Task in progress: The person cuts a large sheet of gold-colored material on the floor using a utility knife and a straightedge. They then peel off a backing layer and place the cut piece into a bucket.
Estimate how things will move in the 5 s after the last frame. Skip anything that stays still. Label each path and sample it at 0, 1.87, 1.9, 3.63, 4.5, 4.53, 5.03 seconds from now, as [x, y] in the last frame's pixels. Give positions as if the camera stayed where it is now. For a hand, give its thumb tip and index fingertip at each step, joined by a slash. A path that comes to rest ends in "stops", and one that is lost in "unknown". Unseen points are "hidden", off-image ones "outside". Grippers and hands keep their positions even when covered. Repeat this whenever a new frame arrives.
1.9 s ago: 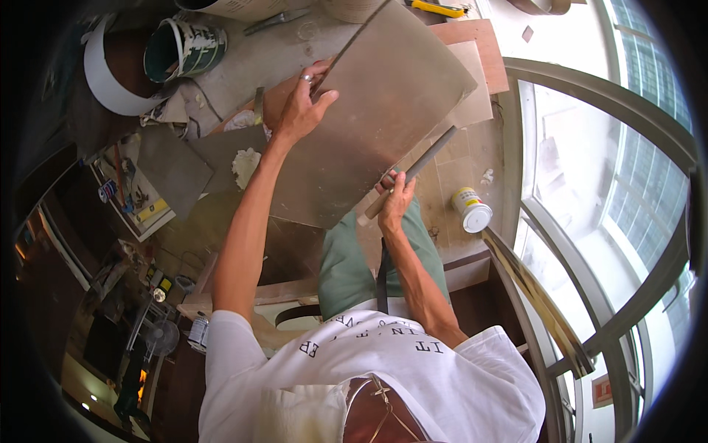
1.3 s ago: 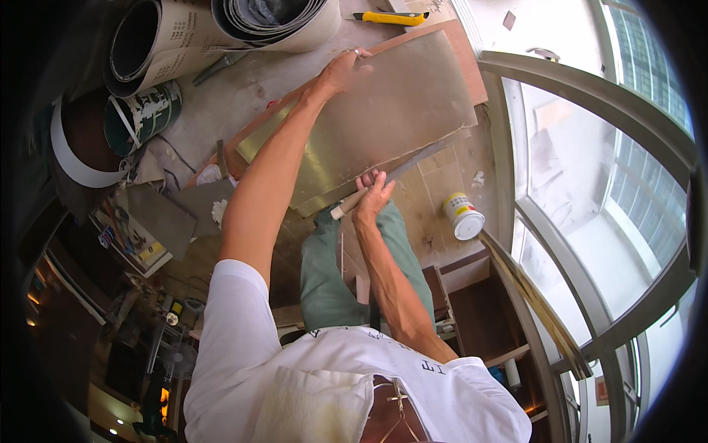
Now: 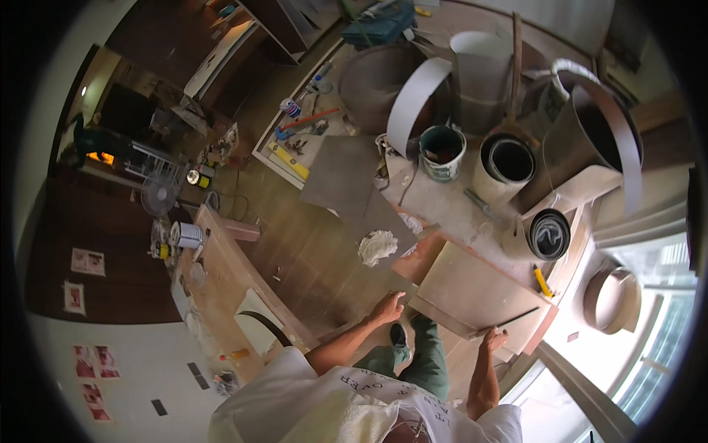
right hand: [497, 327]/[507, 331] [405, 363]/[380, 346] [407, 362]/[381, 347] [589, 339]/[587, 338] [630, 307]/[625, 308] [631, 306]/[626, 308] [635, 247]/[632, 245]

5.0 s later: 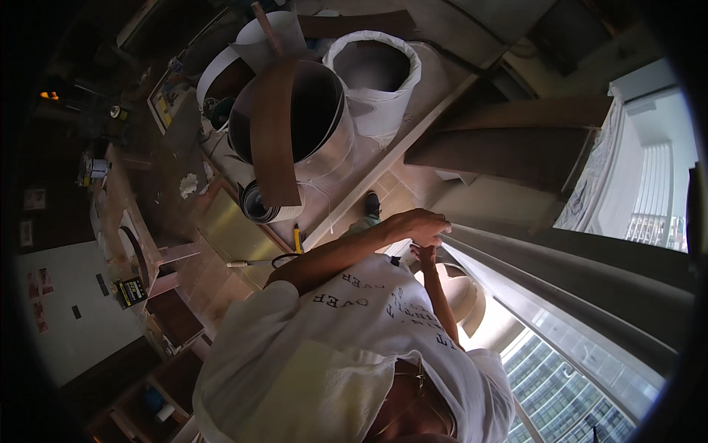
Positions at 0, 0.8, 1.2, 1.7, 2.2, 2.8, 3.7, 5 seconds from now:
left hand: [437, 242]/[447, 229] [399, 137]/[395, 131] [368, 98]/[360, 90] [358, 94]/[348, 86] [353, 98]/[346, 91] [353, 103]/[346, 94] [359, 106]/[351, 93] [363, 98]/[343, 86]
right hand: [421, 236]/[421, 233] [376, 64]/[376, 60] [360, 81]/[362, 78] [338, 94]/[338, 93] [339, 97]/[343, 97] [349, 104]/[344, 103] [400, 107]/[394, 111] [382, 47]/[382, 49]

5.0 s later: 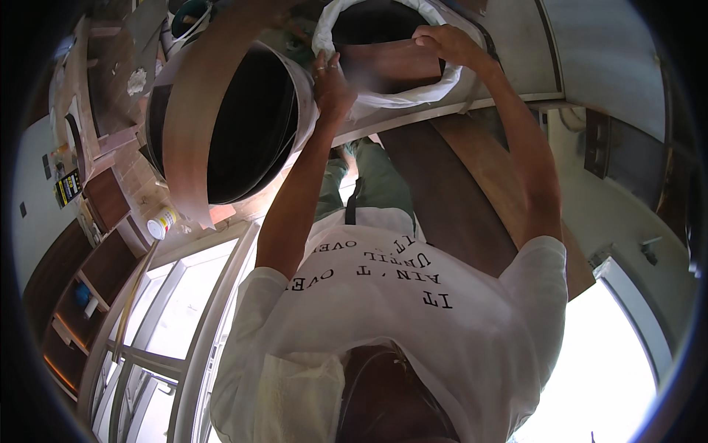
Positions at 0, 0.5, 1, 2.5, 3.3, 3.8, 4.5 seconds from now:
long curled dark laminate strip: [387, 64] [384, 86] [354, 56] [336, 60] [340, 49] [349, 38] outside
left hand: [353, 83]/[337, 55] [352, 83]/[356, 70] [358, 96]/[363, 95] [359, 110]/[369, 102] [360, 123]/[369, 118] [360, 123]/[371, 116] [322, 54]/[323, 37]
right hand: [419, 41]/[419, 40] [410, 104]/[401, 92] [385, 21]/[379, 12] [390, 29]/[382, 25] [371, 23]/[363, 17] [383, 14]/[371, 7] [400, 1]/outside

